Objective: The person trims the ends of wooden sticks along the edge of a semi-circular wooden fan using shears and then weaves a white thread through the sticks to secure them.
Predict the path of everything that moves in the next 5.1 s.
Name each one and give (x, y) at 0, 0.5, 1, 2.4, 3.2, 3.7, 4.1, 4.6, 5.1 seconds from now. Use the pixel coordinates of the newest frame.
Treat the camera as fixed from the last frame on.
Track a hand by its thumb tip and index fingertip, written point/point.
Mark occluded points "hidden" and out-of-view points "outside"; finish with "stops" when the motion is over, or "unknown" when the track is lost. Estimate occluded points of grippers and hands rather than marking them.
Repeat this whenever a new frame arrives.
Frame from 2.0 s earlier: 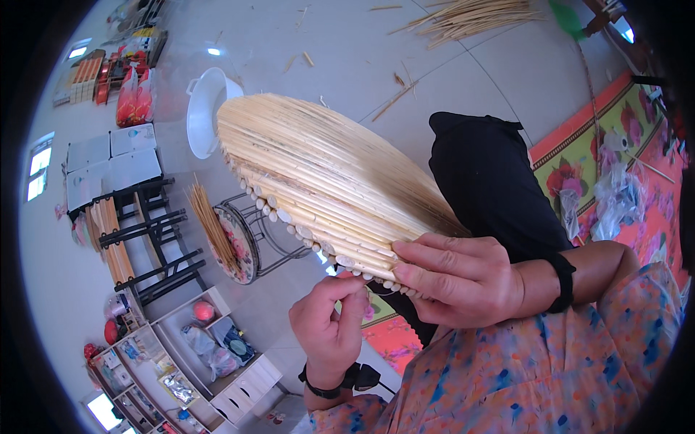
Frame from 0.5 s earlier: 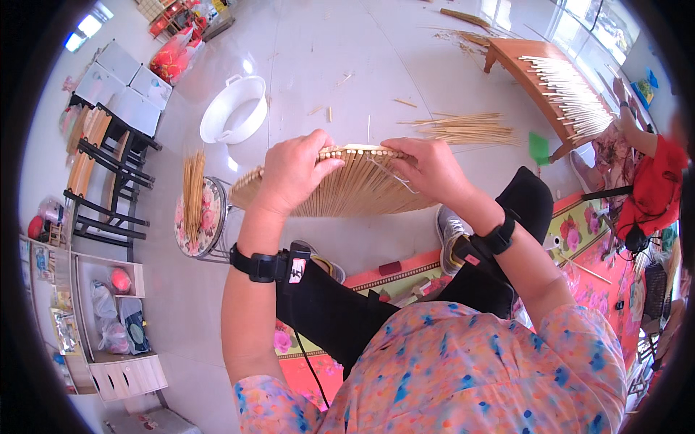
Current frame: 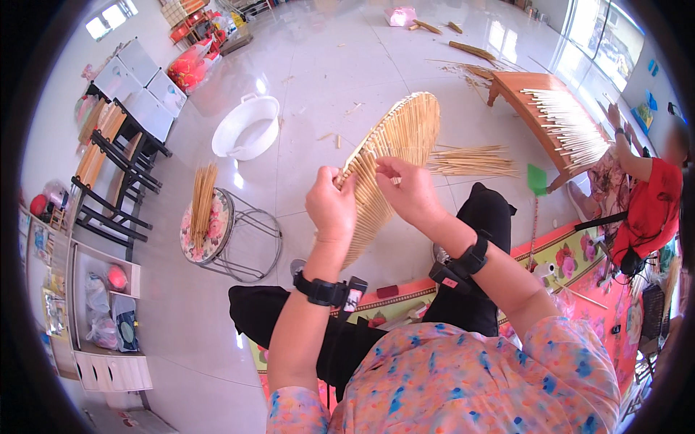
round woven stick fan: (389, 163) (406, 185) (405, 191) (394, 186) (407, 184) (394, 183) (357, 197) (347, 207) (342, 209)
white thread with needle: (405, 196) (417, 197) hidden (438, 224) hidden hidden (393, 265) (388, 264) (374, 276)
left hand: (354, 175)/(340, 176) (424, 254)/(420, 226) (440, 274)/(443, 249) (431, 234)/(433, 218) (409, 232)/(412, 215) (391, 225)/(396, 217) (401, 249)/(391, 267) (388, 270)/(369, 282) (361, 306)/(342, 311)
right hand: (380, 176)/(380, 164) (430, 212)/(433, 210) (448, 233)/(453, 225) (463, 219)/(462, 211) (481, 176)/(486, 195) (457, 199)/(457, 202) (417, 254)/(420, 237) (396, 272)/(401, 250) (392, 270)/(399, 248)

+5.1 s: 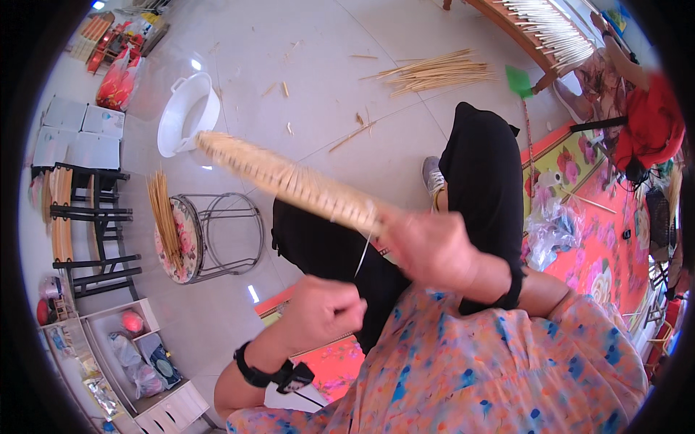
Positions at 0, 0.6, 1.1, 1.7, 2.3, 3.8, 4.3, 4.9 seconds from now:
round woven stick fan: (295, 187) (354, 173) (353, 139) (347, 141) (328, 147) (339, 130) (340, 126) (351, 144)
white thread with needle: (363, 256) hidden hidden hidden hidden (370, 164) (379, 180) (339, 180)
red-handled pliers: hidden hidden hidden (347, 312) (322, 307) (367, 195) (375, 199) (234, 275)
gray scissors: (330, 313) (330, 313) (343, 305) (319, 320) stops
left hand: (358, 299)/(338, 310) (286, 281)/(283, 278) (360, 302)/(340, 308) (336, 319)/(325, 322) (326, 304)/(324, 304) (404, 220)/(391, 223) (412, 226)/(400, 223) (315, 268)/(318, 274)
right hand: (383, 243)/(385, 216) (428, 181)/(424, 160) (443, 139)/(443, 117) (444, 141)/(445, 122) (411, 162)/(409, 146) (391, 170)/(396, 152) (401, 181)/(405, 164) (410, 142)/(414, 136)

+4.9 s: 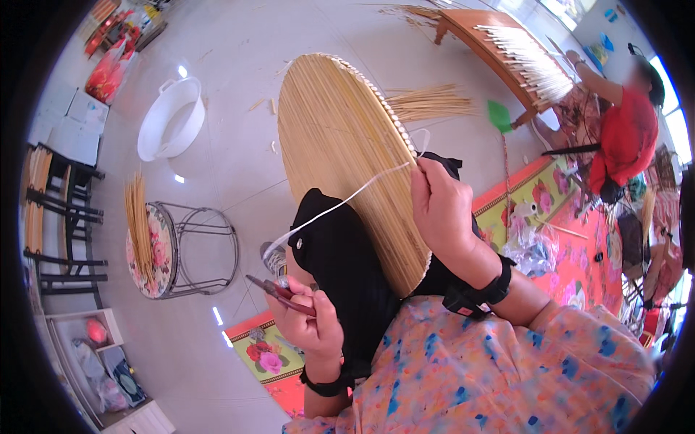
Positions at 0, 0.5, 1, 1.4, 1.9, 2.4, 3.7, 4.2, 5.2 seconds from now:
round woven stick fan: (353, 168) (351, 183) (359, 175) (352, 171) (355, 172) (324, 175) (321, 169) (341, 181) (319, 197)
white thread with needle: (339, 204) (354, 218) (359, 222) (354, 227) (306, 241) (350, 243) (326, 275) (318, 273) (303, 296)
red-handled pliers: (282, 295) (281, 328) (316, 349) stops
left hand: (311, 294)/(313, 300) (303, 325)/(305, 321) (295, 303)/(293, 306) (304, 278)/(295, 275) (213, 316)/(210, 315) (345, 264)/(338, 242) (257, 315)/(262, 320) (239, 364)/(239, 366) (177, 368)/(179, 362)
right hand: (412, 170)/(416, 165) (426, 166)/(426, 158) (432, 167)/(434, 158) (415, 191)/(422, 177) (403, 204)/(414, 187) (368, 251)/(385, 226) (378, 246)/(383, 210) (401, 216)/(404, 193) (387, 244)/(389, 215)

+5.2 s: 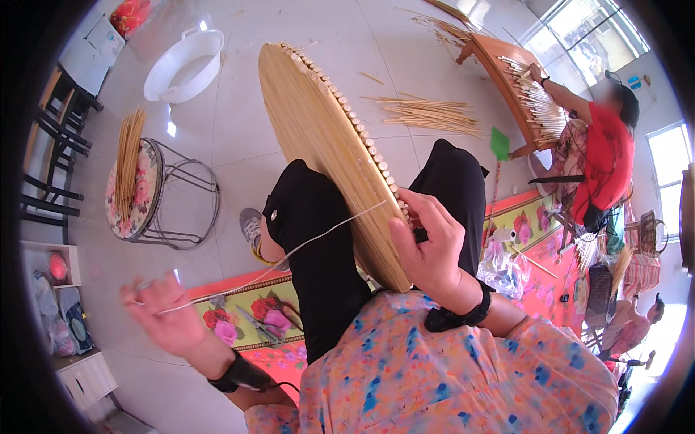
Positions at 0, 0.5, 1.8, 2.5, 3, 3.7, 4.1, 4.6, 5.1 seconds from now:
round woven stick fan: (337, 157) (335, 150) (332, 151) (312, 157) (297, 181) (308, 170) (308, 169) (309, 170) (317, 170)
white thread with needle: (288, 256) (372, 211) (369, 215) (337, 236) (300, 273) (306, 264) (306, 264) (307, 262) (312, 264)
left hand: (136, 307)/(139, 300) (347, 231)/(346, 228) (349, 237)/(355, 226) (315, 267)/(327, 248) (281, 288)/(289, 271) (292, 273)/(293, 259) (294, 267)/(292, 255) (305, 258)/(302, 250) (297, 259)/(301, 247)
right hand: (389, 219)/(398, 191) (395, 222)/(406, 197) (396, 222)/(407, 201) (363, 245)/(377, 218) (346, 287)/(341, 234) (347, 280)/(342, 224) (347, 279)/(341, 220) (345, 281)/(340, 225) (343, 279)/(342, 218)

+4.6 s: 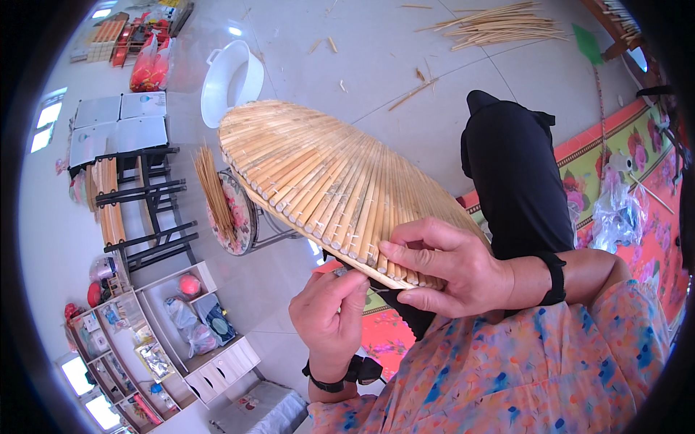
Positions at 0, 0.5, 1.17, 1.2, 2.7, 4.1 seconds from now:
white thread with needle: (367, 282) (372, 284) (374, 282) (374, 283) (381, 284) (386, 158)
left hand: (365, 278)/(360, 273) (358, 280)/(357, 271) (361, 286)/(360, 274) (362, 285)/(360, 273) (372, 273)/(369, 264) (281, 195)/(230, 157)
right hand: (405, 298)/(387, 248) (402, 297)/(385, 244) (407, 293)/(393, 240) (407, 293)/(393, 240) (412, 289)/(395, 241) (424, 185)/(393, 157)

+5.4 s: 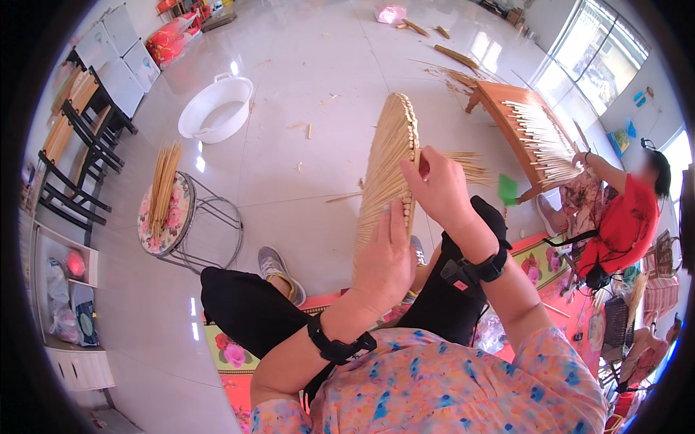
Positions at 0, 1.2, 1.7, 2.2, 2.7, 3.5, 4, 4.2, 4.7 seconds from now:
round woven stick fan: (389, 174) (389, 197) (380, 189) (378, 192) (379, 190) (391, 198) (388, 200) (387, 201) (365, 199)
white thread with needle: hidden hidden hidden hidden hidden (349, 186) (359, 235) hidden hidden
red-handled pliers: hidden (299, 341) (267, 322) (368, 231) (400, 214) (275, 232) (272, 331) (290, 342) hidden
left hand: (407, 245)/(393, 203) (313, 341)/(303, 344) (266, 317)/(261, 315) (367, 256)/(373, 237) (410, 240)/(405, 236) (296, 250)/(298, 247) (278, 329)/(274, 332) (292, 337)/(285, 341) (375, 228)/(364, 198)
right hand: (404, 160)/(421, 172) (446, 157)/(450, 162) (417, 183)/(423, 181) (410, 174)/(415, 173) (415, 174)/(421, 178) (437, 171)/(444, 184) (433, 173)/(442, 182) (432, 178)/(440, 185) (400, 212)/(410, 203)

